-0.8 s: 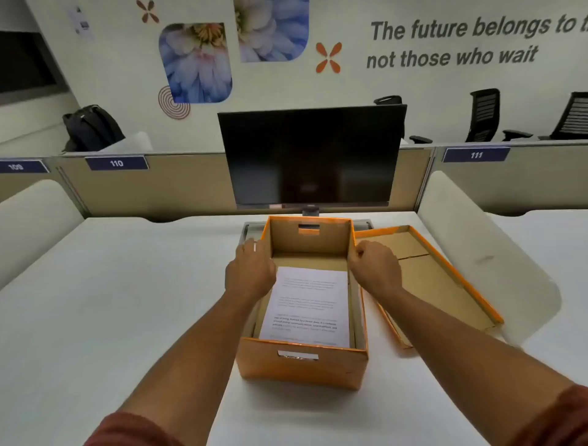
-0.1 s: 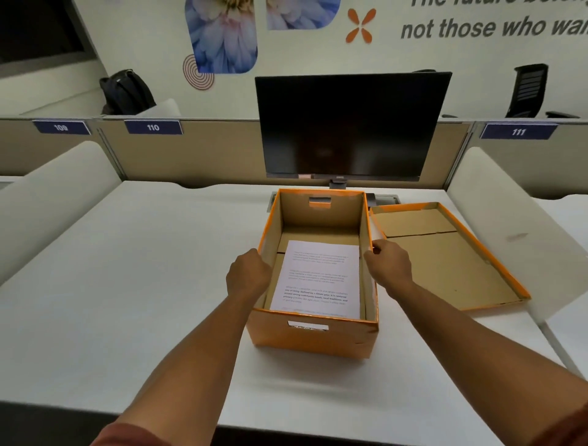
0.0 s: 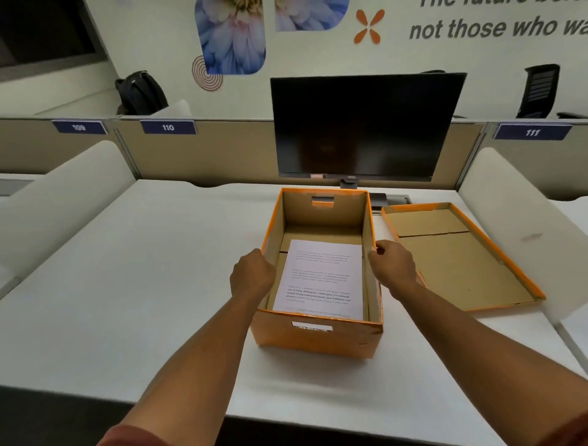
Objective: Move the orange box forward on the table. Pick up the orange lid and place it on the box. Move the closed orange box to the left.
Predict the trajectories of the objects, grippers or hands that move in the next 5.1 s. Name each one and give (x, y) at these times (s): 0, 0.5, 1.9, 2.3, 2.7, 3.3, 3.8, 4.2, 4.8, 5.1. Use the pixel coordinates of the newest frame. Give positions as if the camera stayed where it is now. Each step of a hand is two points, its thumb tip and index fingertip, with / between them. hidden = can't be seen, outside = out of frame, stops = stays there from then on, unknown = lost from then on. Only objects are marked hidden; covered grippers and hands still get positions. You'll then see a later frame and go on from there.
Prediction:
orange cardboard box: (320, 276) (293, 291) (290, 356) stops
orange box lid: (455, 256) (455, 256) (457, 255) (447, 233) (405, 181) (342, 171) (307, 244) (305, 259) stops
left hand: (263, 260)/(262, 262) (236, 269)/(239, 277) (391, 233)/(392, 232) (371, 223)/(376, 224) (336, 227)/(347, 233) (265, 220)/(274, 229) (241, 256)/(235, 269) (238, 277)/(237, 291) (242, 269)/(225, 256) (256, 249)/(243, 231)
right hand: (372, 252)/(371, 260) (351, 263)/(347, 273) (436, 289)/(433, 290) (457, 248)/(451, 243) (465, 184)/(460, 177) (430, 209)/(418, 200) (358, 284)/(363, 284) (356, 300)/(358, 300) (354, 286)/(363, 279) (334, 257)/(347, 246)

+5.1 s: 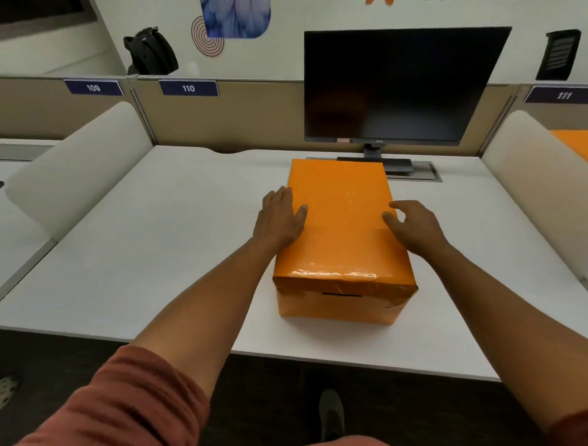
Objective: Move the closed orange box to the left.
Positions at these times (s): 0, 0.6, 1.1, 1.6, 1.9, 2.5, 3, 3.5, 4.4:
orange cardboard box: (341, 303) (341, 303) (341, 303) (341, 303) (329, 283) (258, 238) (153, 223) (109, 222) (96, 217)
orange box lid: (343, 221) (344, 227) (342, 227) (341, 220) (332, 205) (252, 172) (162, 163) (125, 165) (106, 161)
left hand: (306, 205)/(289, 189) (316, 183)/(307, 182) (312, 187)/(303, 178) (295, 207)/(292, 221) (287, 197)/(281, 208) (203, 174)/(205, 180) (118, 161)/(121, 170) (86, 164)/(84, 168) (106, 161)/(97, 149)
right hand: (383, 212)/(392, 203) (369, 190)/(368, 180) (376, 187)/(376, 173) (389, 215)/(390, 224) (376, 201)/(378, 208) (291, 163)/(297, 166) (195, 156)/(208, 161) (157, 161)/(170, 167) (143, 172)/(168, 169)

